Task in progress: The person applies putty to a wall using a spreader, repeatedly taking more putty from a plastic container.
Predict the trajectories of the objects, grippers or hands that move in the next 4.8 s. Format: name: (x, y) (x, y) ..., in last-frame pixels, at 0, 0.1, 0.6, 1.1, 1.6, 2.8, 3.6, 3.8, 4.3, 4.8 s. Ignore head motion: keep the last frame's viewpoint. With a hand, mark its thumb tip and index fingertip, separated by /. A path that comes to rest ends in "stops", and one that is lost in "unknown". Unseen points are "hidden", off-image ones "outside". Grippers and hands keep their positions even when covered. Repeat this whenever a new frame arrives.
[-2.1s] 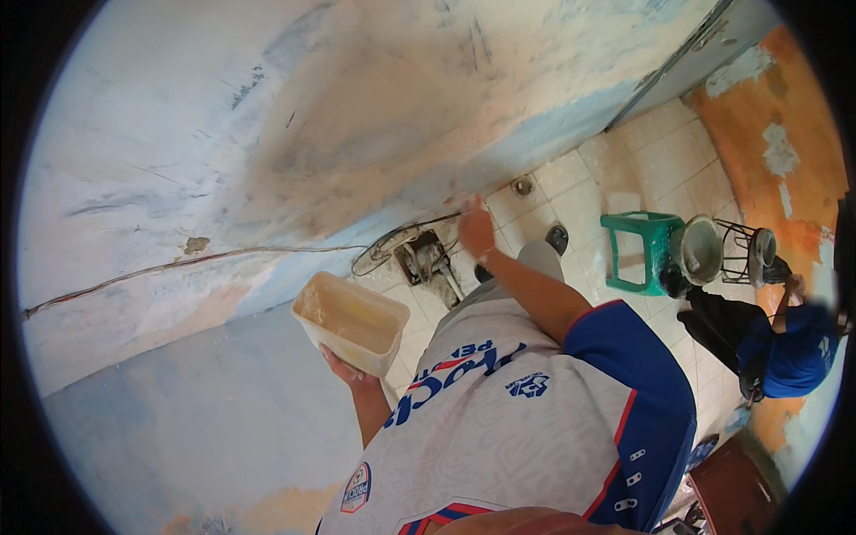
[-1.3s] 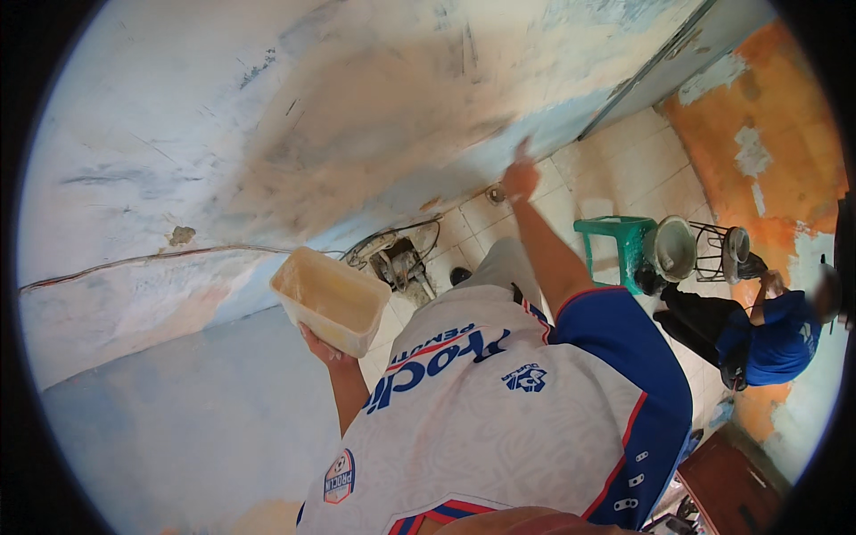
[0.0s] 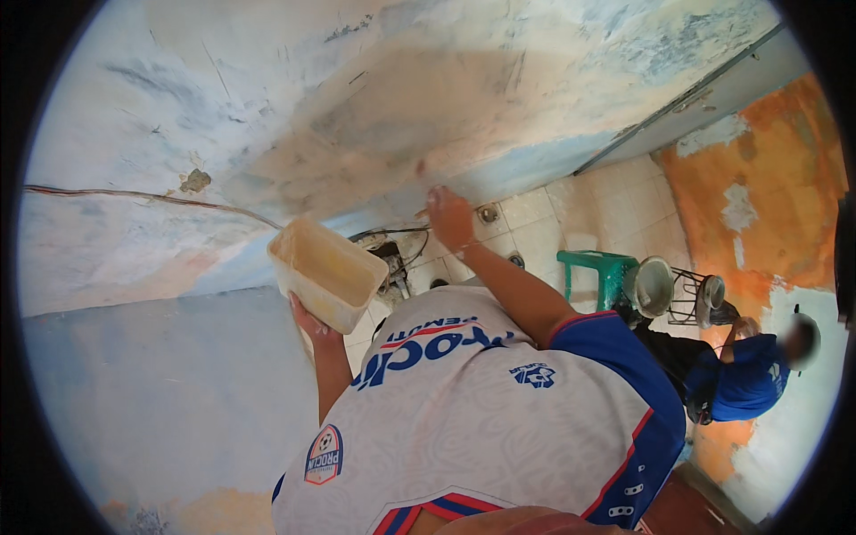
cream plastic container: (326, 273) (330, 274) (334, 274) (367, 255) hidden hidden hidden hidden hidden hidden
red putty spreader: (427, 178) (488, 159) (382, 225) (468, 152) (486, 293) (619, 315) (591, 307) (595, 330) (580, 333) (576, 339)
left hand: (291, 294)/(303, 270) (293, 295)/(304, 271) (299, 293)/(311, 268) (318, 280)/(327, 253) unknown
right hand: (431, 198)/(434, 190) (488, 176)/(484, 179) (389, 236)/(392, 229) (506, 170)/(505, 152) (536, 303)/(518, 279) (637, 308)/(619, 307) (600, 302)/(582, 288) (613, 317)/(597, 310) (600, 320)/(584, 310) (597, 318)/(583, 315)

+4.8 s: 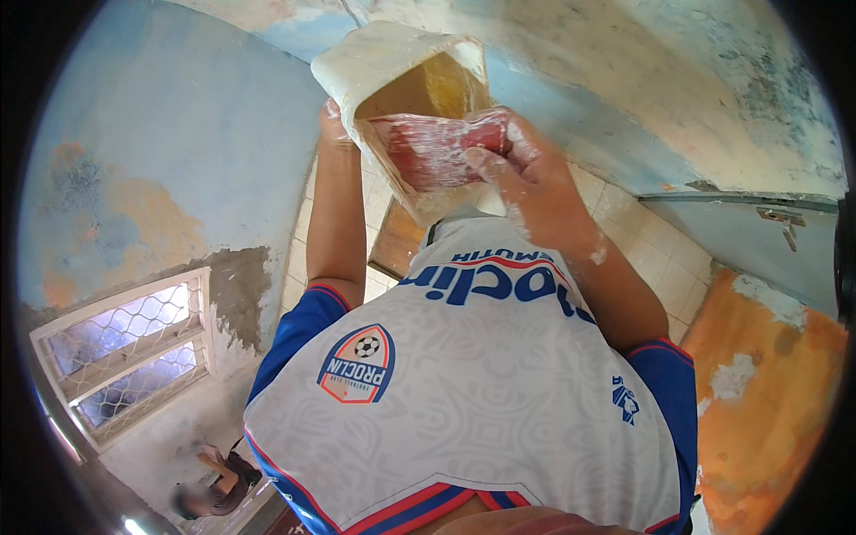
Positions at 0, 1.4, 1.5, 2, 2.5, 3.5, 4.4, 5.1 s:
cream plastic container: hidden (329, 107) (327, 93) (318, 62) (317, 44) (336, 37) (335, 29) (320, 30)
red putty spreader: (435, 148) (560, 106) (575, 102) (625, 70) (613, 93) (543, 76) (569, 34) (480, 17)
right hand: (474, 152)/(462, 135) (574, 110)/(572, 107) (582, 112)/(582, 108) (601, 68)/(616, 73) (597, 93)/(622, 95) (534, 79)/(549, 70) (537, 38)/(542, 38) (462, 29)/(476, 21)

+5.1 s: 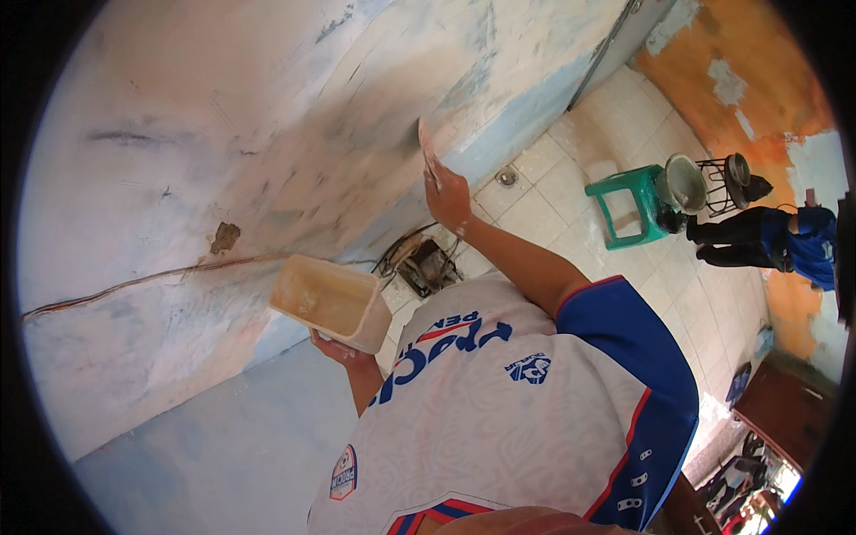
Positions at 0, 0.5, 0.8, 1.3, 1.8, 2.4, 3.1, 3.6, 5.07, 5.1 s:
cream plastic container: (330, 304) (323, 309) (331, 308) (374, 287) (378, 284) (374, 294) (307, 360) (299, 366) (309, 345) (309, 348)
red putty spreader: (427, 144) (561, 62) (470, 110) (571, 38) (503, 127) (495, 151) (507, 98) (406, 209) (504, 108) (516, 91)
left hand: (314, 320)/(324, 294) (304, 326)/(315, 300) (317, 326)/(326, 301) (357, 308)/(369, 283) (362, 309)/(375, 281) (360, 314)/(369, 286) (295, 381)/(300, 354) (288, 382)/(292, 359) (298, 364)/(304, 342) (298, 364)/(304, 342)
right hand: (429, 169)/(428, 151) (567, 66)/(563, 62) (462, 139)/(461, 131) (568, 54)/(572, 47) (514, 135)/(508, 123) (504, 160)/(498, 153) (512, 115)/(515, 110) (422, 219)/(417, 206) (500, 124)/(507, 111) (519, 107)/(527, 96)

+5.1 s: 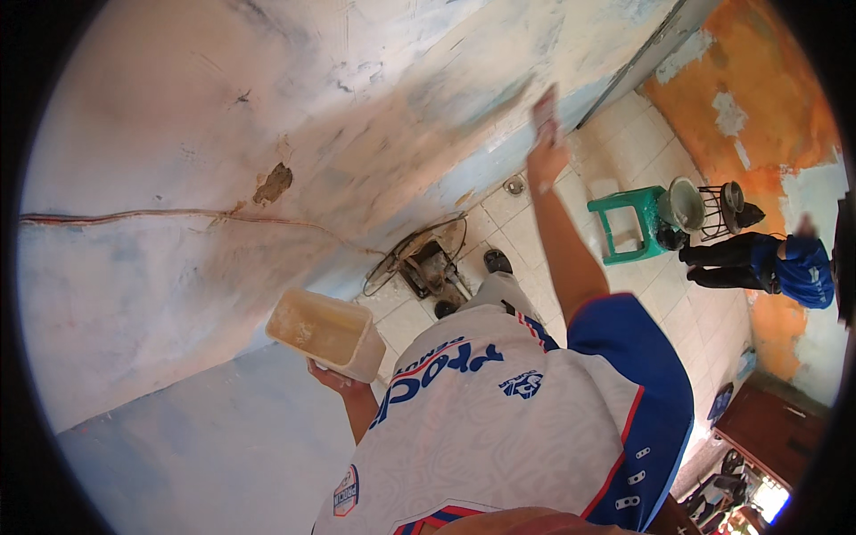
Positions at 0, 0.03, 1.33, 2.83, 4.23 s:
cream plastic container: (325, 333) (326, 336) (371, 316) (334, 350) (362, 298)
red putty spreader: (544, 112) (555, 99) (559, 84) (556, 82) (526, 137)
left hand: (312, 353)/(320, 329) (311, 353)/(320, 330) (358, 338)/(364, 310) (318, 369)/(327, 343) (344, 318)/(350, 294)
right hand: (540, 126)/(546, 116) (558, 113)/(564, 105) (554, 108)/(559, 98) (553, 99)/(557, 97) (529, 143)/(532, 146)

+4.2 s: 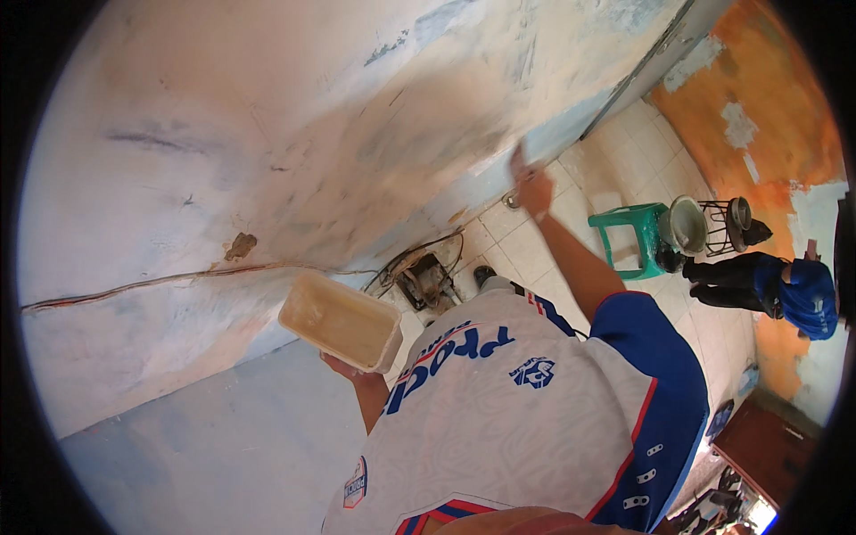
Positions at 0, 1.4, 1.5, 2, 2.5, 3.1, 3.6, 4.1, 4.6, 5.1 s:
cream plastic container: (341, 324) (321, 350) (313, 363) (298, 375) (291, 372) (295, 367) (293, 372) (297, 377) (300, 377) (301, 385)
red putty spreader: (518, 162) (444, 164) (522, 87) (348, 254) (403, 115) (426, 100) (409, 191) (366, 242) (314, 276) (288, 272)
left hand: (323, 342)/(330, 319) (307, 371)/(311, 347) (301, 382)/(304, 359) (288, 393)/(290, 371) (279, 386)/(282, 365) (281, 383)/(286, 363) (279, 389)/(283, 369) (283, 394)/(287, 375) (286, 392)/(290, 372) (289, 402)/(292, 380)
right hand: (520, 169)/(523, 172) (465, 186)/(466, 174) (525, 120)/(536, 119) (365, 255)/(361, 247) (383, 141)/(393, 119) (409, 129)/(416, 116) (413, 215)/(416, 203) (381, 261)/(384, 259) (325, 293)/(325, 279) (291, 303)/(290, 284)

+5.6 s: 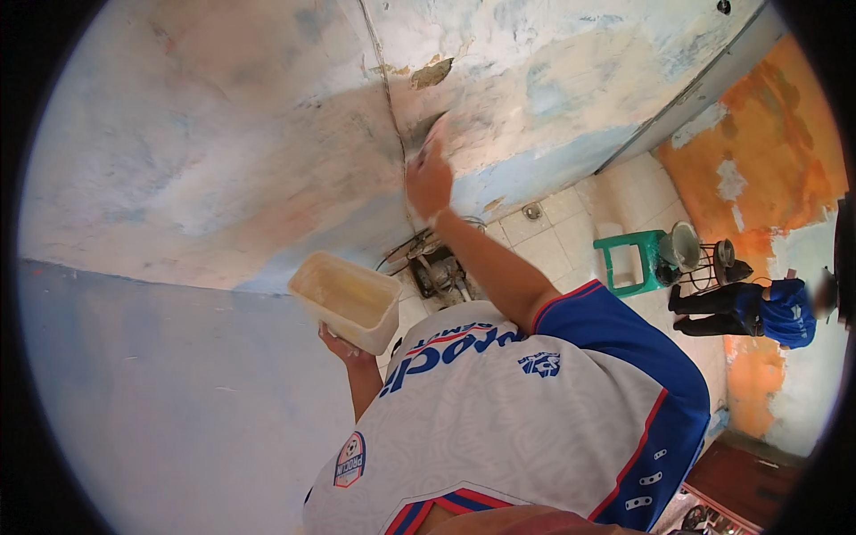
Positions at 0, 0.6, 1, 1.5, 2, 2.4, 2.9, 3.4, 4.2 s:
cream plastic container: (344, 301) (361, 281) (362, 264) (417, 265) (482, 238) (498, 206) (504, 205) (461, 239) (396, 258)
red putty spreader: (435, 138) (474, 177) (399, 241) (432, 275) (545, 228) (586, 186) (594, 118) (643, 70) (548, 65)
left hand: (322, 320)/(332, 297) (326, 303)/(340, 275) (312, 288)/(321, 251) (356, 293)/(362, 252) (430, 245)/(430, 207) (469, 231)/(456, 196) (476, 221)/(473, 199) (441, 261)/(439, 237) (370, 274)/(375, 252)
right hand: (418, 159)/(428, 147) (500, 169)/(498, 157) (426, 247)/(421, 228) (451, 285)/(422, 270) (563, 230)/(539, 217) (601, 178)/(584, 169) (615, 116)/(604, 104) (639, 72)/(636, 64) (535, 83)/(543, 66)

